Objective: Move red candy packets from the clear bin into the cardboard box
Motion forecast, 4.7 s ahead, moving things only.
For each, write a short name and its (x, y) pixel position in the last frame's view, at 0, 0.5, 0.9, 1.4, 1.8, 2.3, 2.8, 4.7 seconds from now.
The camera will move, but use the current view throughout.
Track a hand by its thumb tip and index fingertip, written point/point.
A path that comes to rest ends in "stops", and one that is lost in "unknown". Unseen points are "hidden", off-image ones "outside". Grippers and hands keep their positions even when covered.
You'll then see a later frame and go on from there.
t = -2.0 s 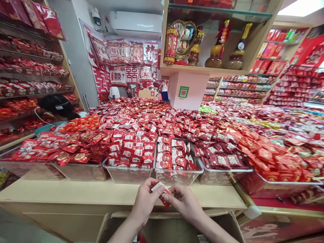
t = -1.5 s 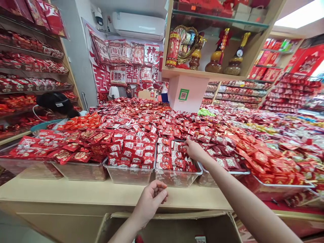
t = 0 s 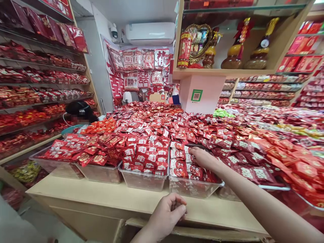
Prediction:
left hand: (187, 207)/(185, 205) (187, 207)/(186, 206) (187, 207)/(187, 206) (189, 208)/(188, 206) (189, 208)/(188, 206) (187, 208)/(186, 206) (187, 208)/(186, 206) (175, 190)/(185, 199)

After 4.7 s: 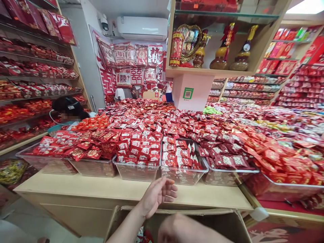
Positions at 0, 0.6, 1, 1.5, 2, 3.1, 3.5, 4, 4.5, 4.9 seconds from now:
red and white candy packet: hidden (178, 198) (181, 199) (186, 194) (181, 177) (177, 184) (191, 168) (193, 161) (185, 162) (185, 162)
red and white candy packet: hidden (166, 190) (170, 186) (171, 189) (173, 196) (179, 198) (177, 198) (177, 196) (177, 196) hidden
left hand: (165, 176)/(174, 183) (169, 179)/(171, 176) (176, 189)/(176, 185) (173, 184)/(175, 184) (178, 195)/(178, 182) (182, 194)/(184, 191) (179, 192)/(179, 197) (178, 193)/(179, 196) (178, 192)/(179, 194) (176, 191)/(175, 181)
right hand: outside (175, 185)/(177, 180) (177, 184)/(179, 186) (181, 175)/(181, 181) (187, 177)/(185, 179) (181, 182)/(180, 183) (196, 163)/(197, 158) (194, 157)/(195, 161) (194, 163)/(195, 166) (189, 162)/(188, 166)

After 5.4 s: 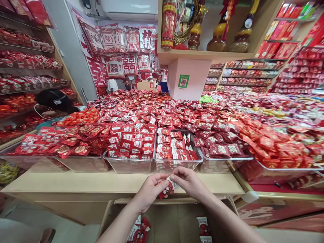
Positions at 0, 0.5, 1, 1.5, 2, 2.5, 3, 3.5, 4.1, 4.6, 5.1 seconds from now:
red and white candy packet: (169, 185) (172, 140) (165, 146) (162, 147) (162, 147) hidden hidden hidden hidden hidden hidden
red and white candy packet: hidden (170, 185) (169, 183) (165, 171) (175, 154) (166, 155) (165, 154) stops
red and white candy packet: hidden hidden hidden (165, 183) (165, 176) (167, 178) (166, 177) (164, 176) (176, 143) stops
left hand: (169, 180)/(171, 177) (170, 182)/(171, 179) (169, 181)/(170, 177) (164, 175)/(164, 169) (165, 176)/(167, 174) (168, 178)/(170, 176) (166, 177)/(169, 175) (163, 175)/(166, 170) (163, 176)/(165, 176) (167, 179)/(167, 179) (167, 179)/(167, 180)
right hand: (172, 174)/(173, 179) (171, 141)/(169, 140) (169, 141)/(168, 142) (169, 170)/(171, 172) (173, 157)/(173, 158) (168, 155)/(171, 153) (169, 151)/(169, 148) (165, 175)/(165, 166) (181, 143)/(176, 140) (182, 146)/(178, 147) (184, 145)/(178, 146)

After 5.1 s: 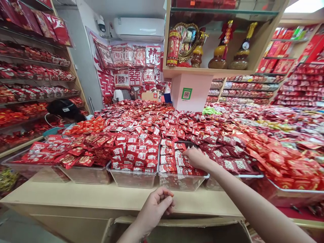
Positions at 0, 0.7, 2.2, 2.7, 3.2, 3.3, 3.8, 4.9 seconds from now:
red and white candy packet: hidden hidden hidden hidden (161, 235) (173, 216) (176, 198) (174, 201)
left hand: (172, 197)/(173, 197) (173, 198)/(174, 199) (172, 198)/(172, 199) (172, 197)/(173, 197) (166, 188)/(173, 197) (170, 192)/(176, 195) (174, 197)/(175, 198) (175, 200)/(172, 196)

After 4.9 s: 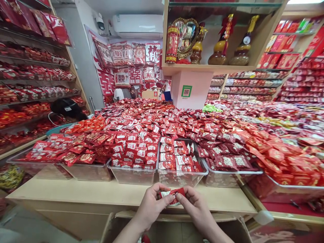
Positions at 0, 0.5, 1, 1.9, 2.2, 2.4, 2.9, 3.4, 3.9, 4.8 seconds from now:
red and white candy packet: (172, 196) (178, 178) (166, 164) (165, 165) (165, 165) (165, 165) (165, 165) (165, 165) hidden hidden
red and white candy packet: hidden hidden hidden (167, 197) (168, 188) (167, 191) (171, 194) (178, 162) (168, 165) (167, 165)
left hand: (173, 195)/(170, 191) (167, 187)/(168, 184) (170, 192)/(170, 191) (165, 186)/(170, 182) (170, 190)/(171, 182) (171, 191)/(171, 186) (176, 202)/(171, 183) (171, 193)/(171, 186) (174, 197)/(174, 195) (175, 199)/(176, 196)
right hand: (179, 194)/(179, 198) (184, 175)/(185, 169) (172, 166)/(171, 163) (176, 189)/(173, 188) (174, 191)/(172, 185) (171, 196)/(171, 193) (175, 191)/(176, 192) (181, 159)/(182, 156) (172, 159)/(174, 162) (169, 160)/(173, 167)

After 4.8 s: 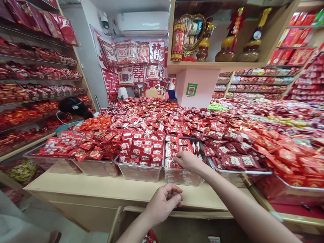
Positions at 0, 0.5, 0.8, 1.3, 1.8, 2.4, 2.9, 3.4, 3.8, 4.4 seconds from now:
red and white candy packet: hidden hidden hidden hidden (172, 151) (173, 186) (178, 186) (172, 146) stops
left hand: (182, 196)/(182, 194) (182, 196)/(183, 194) (183, 196)/(183, 194) (182, 196)/(183, 194) (179, 191)/(179, 185) (177, 187)/(177, 186) (171, 182)/(172, 182) (176, 188)/(176, 187) (178, 191)/(178, 190) (178, 192)/(179, 191)
right hand: (175, 158)/(179, 165) (174, 154)/(177, 159) (172, 155)/(177, 161) (169, 161)/(176, 165) (173, 151)/(178, 157) (178, 184)/(180, 188) (182, 179)/(181, 180) (176, 144)/(177, 141) (172, 148)/(174, 146) (174, 149)/(177, 145)

